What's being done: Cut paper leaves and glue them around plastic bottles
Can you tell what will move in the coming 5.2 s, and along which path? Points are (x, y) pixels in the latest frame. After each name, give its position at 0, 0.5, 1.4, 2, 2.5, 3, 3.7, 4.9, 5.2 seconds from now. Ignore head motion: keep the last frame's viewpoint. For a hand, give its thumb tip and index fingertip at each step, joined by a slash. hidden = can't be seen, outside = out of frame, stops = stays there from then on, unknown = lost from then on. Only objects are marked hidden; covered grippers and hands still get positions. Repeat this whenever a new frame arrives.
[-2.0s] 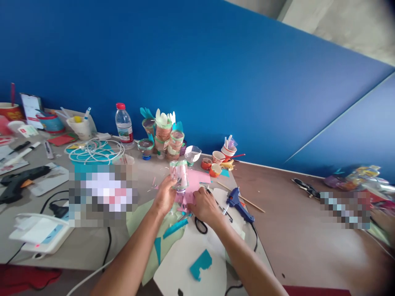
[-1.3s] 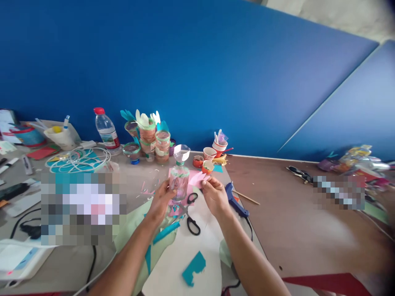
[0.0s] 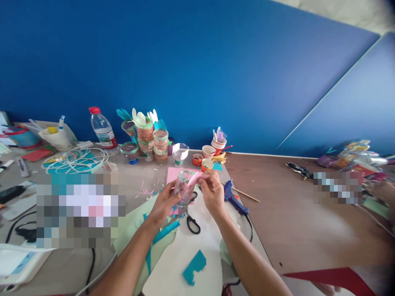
clear cut plastic bottle: (184, 187) (185, 189) (184, 193) (183, 193) (183, 194) (184, 194) (183, 192) (173, 190) (179, 184)
pink paper leaf cutout: (194, 178) (195, 179) (187, 185) (184, 183) (184, 182) (184, 181) (185, 180) (163, 174) (170, 169)
left hand: (183, 193)/(182, 182) (185, 195)/(185, 183) (185, 194)/(185, 180) (179, 188)/(181, 181) (179, 188)/(181, 180) (180, 188)/(183, 181) (178, 187)/(180, 179) (158, 180)/(175, 179) (162, 182)/(173, 175)
right hand: (201, 179)/(199, 182) (199, 179)/(197, 178) (195, 185)/(195, 190) (194, 186)/(190, 185) (192, 184)/(193, 176) (191, 184)/(195, 174) (188, 187)/(191, 175) (180, 199)/(179, 181) unknown

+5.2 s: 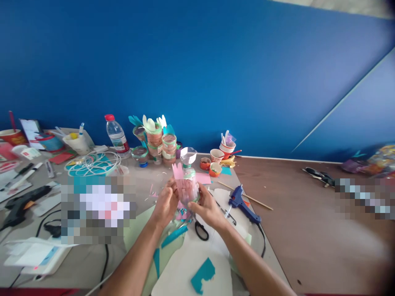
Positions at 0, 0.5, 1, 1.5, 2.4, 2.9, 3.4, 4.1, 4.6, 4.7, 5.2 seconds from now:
clear cut plastic bottle: (188, 188) (183, 187) (184, 186) (188, 185) (182, 186) (185, 186) (185, 186) (162, 179) (166, 181) stops
pink paper leaf cutout: (178, 173) (173, 176) (175, 173) (180, 171) (179, 170) (185, 170) (187, 169) (155, 163) (163, 165) stops
left hand: (171, 186)/(181, 179) (188, 196)/(186, 185) (184, 194)/(188, 186) (190, 196)/(188, 186) (188, 194)/(185, 187) (183, 190)/(187, 190) (187, 193)/(188, 186) (168, 182)/(164, 176) (174, 183)/(171, 184) (176, 185)/(173, 186) (170, 184)/(163, 177)

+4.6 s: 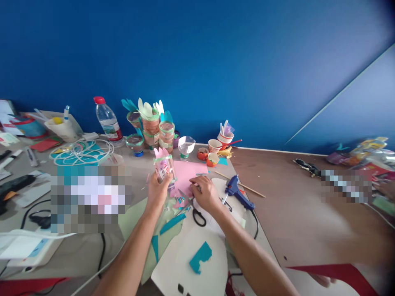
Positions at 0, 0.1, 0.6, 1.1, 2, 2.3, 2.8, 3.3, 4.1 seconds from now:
clear cut plastic bottle: (164, 170) (167, 170) (164, 171) (159, 172) (153, 171) stops
pink paper leaf cutout: (160, 154) (164, 155) (162, 156) (156, 166) (151, 168) stops
black-handled scissors: (194, 209) (194, 209) (194, 209) (194, 209) (191, 202) (191, 203) (198, 181) (190, 176) (190, 176)
left hand: (172, 173)/(168, 174) (174, 174)/(171, 176) (167, 174)/(160, 167) (165, 173)/(157, 166) (173, 182)/(180, 176) (168, 179)/(173, 173) (161, 176)/(162, 168) (161, 175)/(163, 168) (165, 176)/(167, 171)
right hand: (193, 186)/(188, 182) (197, 183)/(193, 179) (194, 184)/(192, 177) (192, 196)/(187, 187) (199, 217)/(196, 215) (200, 219)/(196, 208) (203, 195)/(203, 189) (189, 197)/(188, 194) (179, 233)/(178, 231)

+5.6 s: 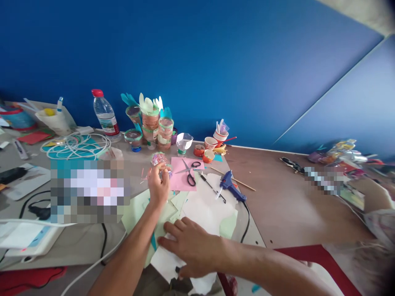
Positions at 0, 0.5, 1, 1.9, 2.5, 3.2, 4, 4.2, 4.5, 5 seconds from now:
white paper sheet: (201, 220) (201, 228) (194, 191) (198, 193) (198, 189) (202, 191) (212, 193) (213, 191) (214, 189) (215, 187)
black pen: (213, 188) (213, 188) (213, 188) (213, 188) (213, 188) (225, 166) (228, 167) (226, 167) (226, 170) (219, 168)
left hand: (165, 171)/(166, 165) (170, 171)/(170, 167) (170, 170)/(173, 167) (178, 170)/(174, 167) (180, 171)/(177, 168) (176, 177)/(179, 169) (182, 186)/(184, 181) (180, 185)/(182, 180) (179, 187)/(180, 182) (177, 187)/(181, 181)
right hand: (178, 275)/(161, 239) (186, 204)/(179, 204) (186, 165)/(182, 165) (190, 179)/(185, 172) (204, 179)/(201, 176) (225, 174)/(222, 167) (205, 172)/(203, 171) (208, 169)/(199, 172) (202, 175)/(198, 176) (198, 180)/(198, 184)

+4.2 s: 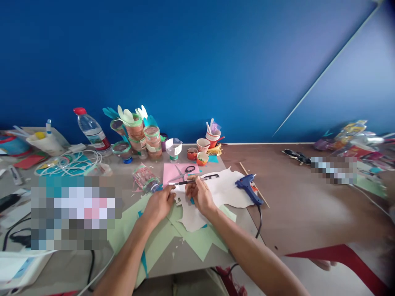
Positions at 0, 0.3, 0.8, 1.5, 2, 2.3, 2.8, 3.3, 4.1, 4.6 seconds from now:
white paper sheet: (208, 197) (208, 195) (209, 193) (210, 194) (210, 194) (209, 193) (208, 192) (206, 191) (209, 186) (205, 188)
black pen: (199, 179) (200, 184) (198, 184) (196, 187) (198, 185) (201, 182) (205, 178) (213, 175) (202, 197) (219, 185)
notched teal paper scrap: (192, 201) (192, 201) (192, 201) (192, 201) (192, 201) (192, 201) (192, 201) (192, 201) (197, 193) (194, 242)
left hand: (173, 194)/(175, 189) (172, 197)/(174, 191) (169, 197)/(174, 190) (171, 194)/(174, 191) (171, 195)/(173, 190) (170, 189)/(170, 185) (180, 213)/(187, 212) (181, 216)/(188, 210) (182, 207)/(187, 206) (180, 205)/(185, 202)
right hand: (197, 176)/(189, 179) (191, 183)/(189, 183) (188, 189)/(189, 193) (187, 188)/(185, 192) (189, 184)/(187, 188) (193, 180)/(191, 184) (197, 175)/(195, 181) (204, 173)/(201, 177) (196, 190)/(189, 185) (203, 177)/(203, 173)

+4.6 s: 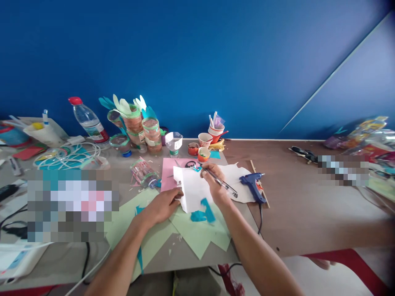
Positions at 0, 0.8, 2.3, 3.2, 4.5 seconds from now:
black pen: (220, 182) (211, 182) (210, 215) (207, 215) (213, 212)
right hand: (203, 173)/(203, 169) (195, 178)/(191, 175) (193, 210)/(188, 210) (190, 210)/(185, 211) (194, 208)/(190, 210)

